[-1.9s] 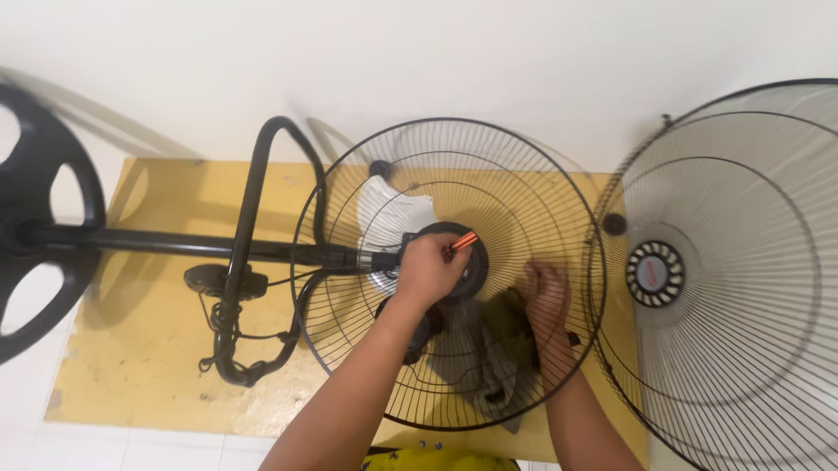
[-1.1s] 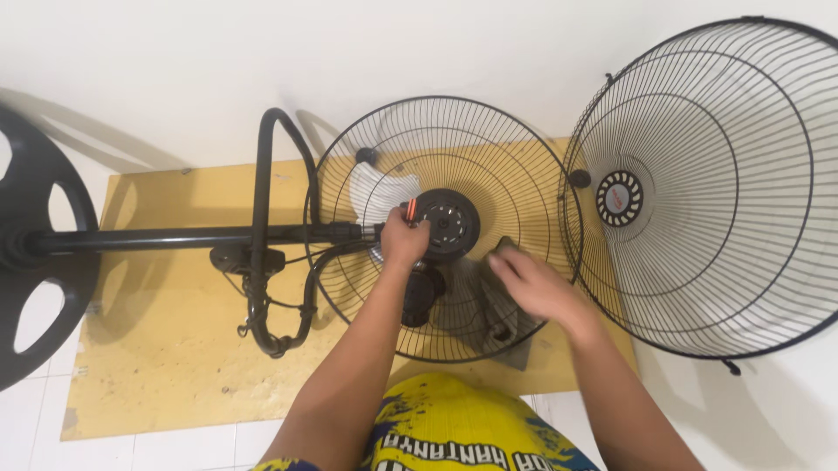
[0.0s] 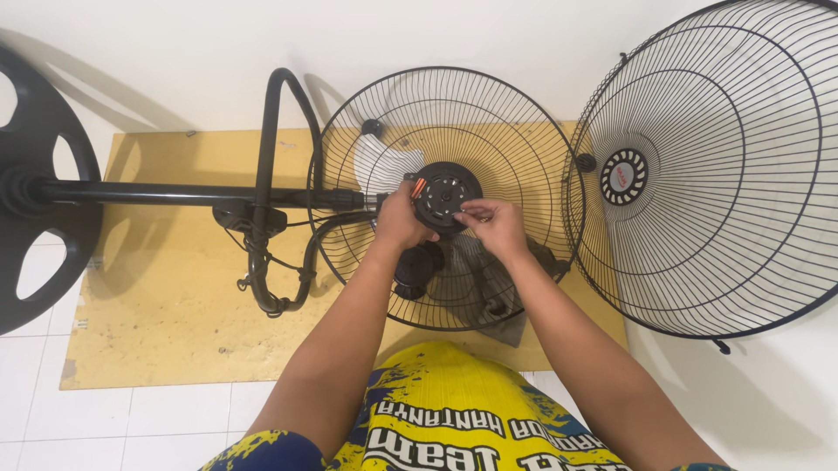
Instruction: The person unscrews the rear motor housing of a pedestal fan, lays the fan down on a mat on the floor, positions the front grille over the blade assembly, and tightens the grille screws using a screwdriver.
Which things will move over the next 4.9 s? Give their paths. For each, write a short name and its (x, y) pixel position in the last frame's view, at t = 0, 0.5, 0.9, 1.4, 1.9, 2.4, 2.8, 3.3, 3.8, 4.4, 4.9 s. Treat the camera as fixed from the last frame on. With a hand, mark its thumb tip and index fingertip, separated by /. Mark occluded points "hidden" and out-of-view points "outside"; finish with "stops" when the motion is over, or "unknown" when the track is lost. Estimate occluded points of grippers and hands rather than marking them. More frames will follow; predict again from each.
orange-handled screwdriver: (419, 188) (419, 189) (421, 190) (422, 191) (408, 163) (445, 176) (446, 177) (462, 184) hidden hidden hidden
left hand: (437, 241)/(417, 189) (439, 240)/(419, 190) (439, 241)/(419, 191) (441, 241)/(420, 190) (416, 166)/(415, 164) (454, 182)/(443, 170) (457, 185)/(444, 175) (468, 194)/(460, 179) (474, 186)/(467, 187) (463, 205)/(453, 200) (473, 199)/(468, 188)
right hand: (458, 216)/(463, 206) (460, 219)/(461, 210) (455, 222)/(453, 216) (452, 222)/(455, 217) (455, 226)/(453, 218) (454, 225)/(454, 218) (453, 226)/(455, 219) (455, 226)/(458, 218) (456, 223)/(460, 214) (450, 231)/(455, 217) (448, 230)/(460, 220)

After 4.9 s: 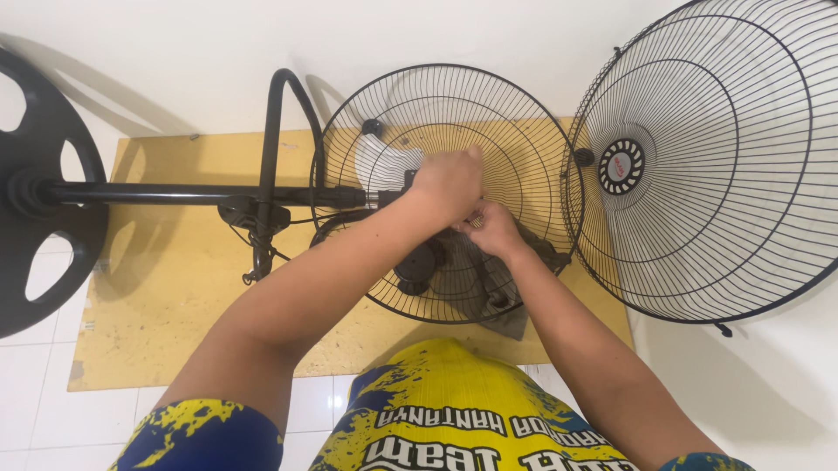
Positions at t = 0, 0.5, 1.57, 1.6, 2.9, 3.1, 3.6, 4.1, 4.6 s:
left hand: (470, 192)/(465, 181) (473, 193)/(471, 183) (465, 192)/(458, 188) (467, 190)/(462, 187) (452, 201)/(447, 190) (466, 191)/(462, 187) (455, 205)/(445, 191) (469, 194)/(463, 190) (408, 180)/(417, 181)
right hand: (447, 223)/(458, 213) (450, 224)/(457, 211) (451, 227)/(455, 212) (451, 227)/(455, 211) (450, 228)/(450, 211) (451, 228)/(452, 210) (451, 230)/(451, 213) (452, 229)/(454, 214) (463, 202)/(461, 192)

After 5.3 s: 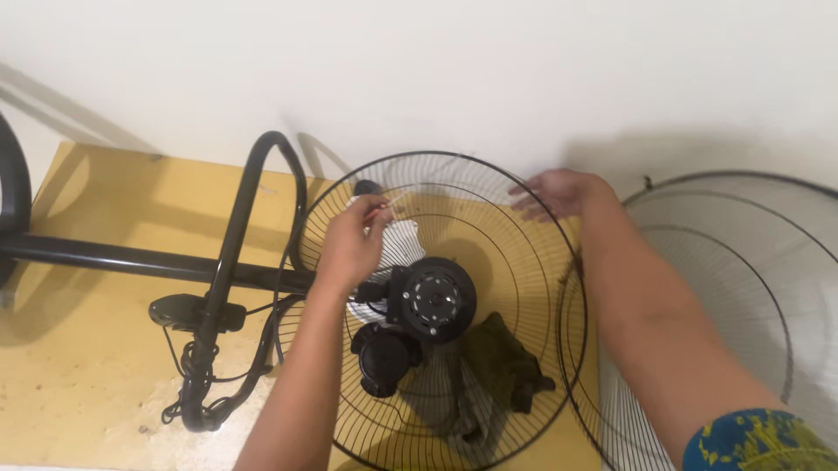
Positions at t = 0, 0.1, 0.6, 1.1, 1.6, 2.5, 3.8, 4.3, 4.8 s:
orange-handled screwdriver: (388, 209) (383, 208) (387, 222) (387, 235) (397, 237) (398, 236) (402, 232) (415, 244) (417, 260)
left hand: (387, 213)/(384, 205) (390, 212)/(386, 203) (396, 221)/(393, 215) (396, 234)/(392, 229) (405, 237)/(402, 231) (407, 237)/(403, 232) (408, 234)/(404, 229) (417, 244)/(411, 240) (422, 267)/(417, 258)
right hand: (521, 182)/(503, 195) (511, 188)/(503, 203) (490, 220)/(481, 217) (487, 223)/(470, 213) (487, 225)/(475, 215) (477, 233)/(470, 231) (506, 232)/(502, 230) (565, 200)/(572, 193) (449, 265)/(443, 258)

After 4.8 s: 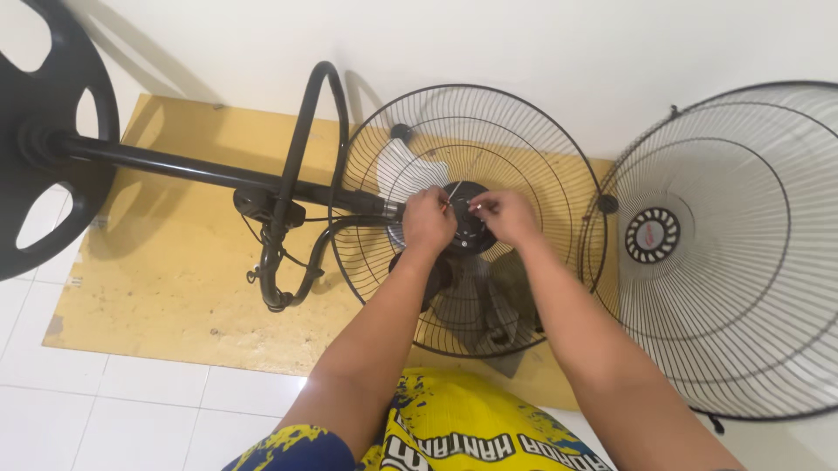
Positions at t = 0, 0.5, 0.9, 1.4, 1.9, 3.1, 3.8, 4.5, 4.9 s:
orange-handled screwdriver: (445, 199) (448, 199) (443, 198) (439, 196) (447, 187) (474, 180) (500, 209) (500, 209) hidden
small silver screw: (471, 207) (478, 203) (483, 204) (491, 213) (503, 220) (490, 220) (493, 222) (490, 221) hidden
left hand: (450, 205)/(444, 197) (450, 207)/(446, 198) (450, 201)/(444, 192) (450, 196)/(444, 188) (458, 191)/(452, 183) (483, 189)/(476, 178) (502, 199)/(497, 185) (505, 193)/(498, 176) (509, 202)/(507, 192)
right hand: (475, 205)/(469, 199) (476, 213)/(477, 202) (483, 209)/(483, 200) (488, 215)/(496, 207) (501, 219)/(505, 210) (486, 224)/(495, 215) stops

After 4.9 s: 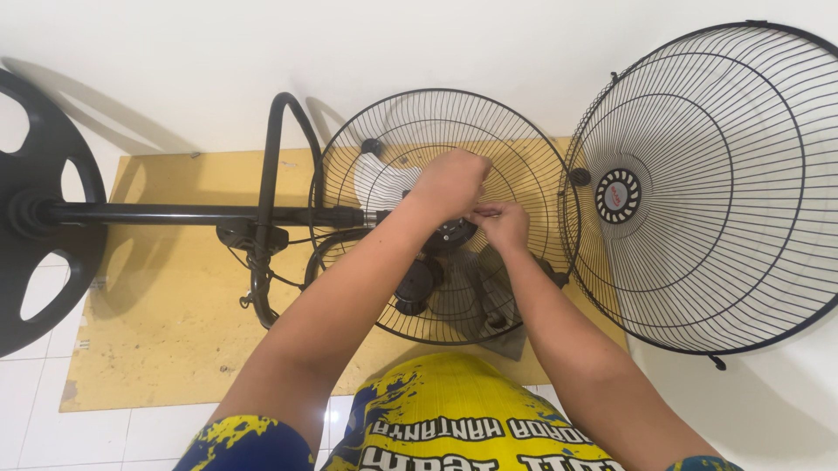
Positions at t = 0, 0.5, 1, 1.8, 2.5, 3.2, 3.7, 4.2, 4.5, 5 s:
left hand: (479, 189)/(474, 180) (484, 171)/(480, 173) (499, 175)/(482, 173) (485, 172)/(482, 175) (500, 177)/(479, 173) (483, 190)/(488, 174) (496, 163)/(494, 166) (490, 171)/(484, 174) (491, 172)/(492, 171) (478, 176)/(474, 179)

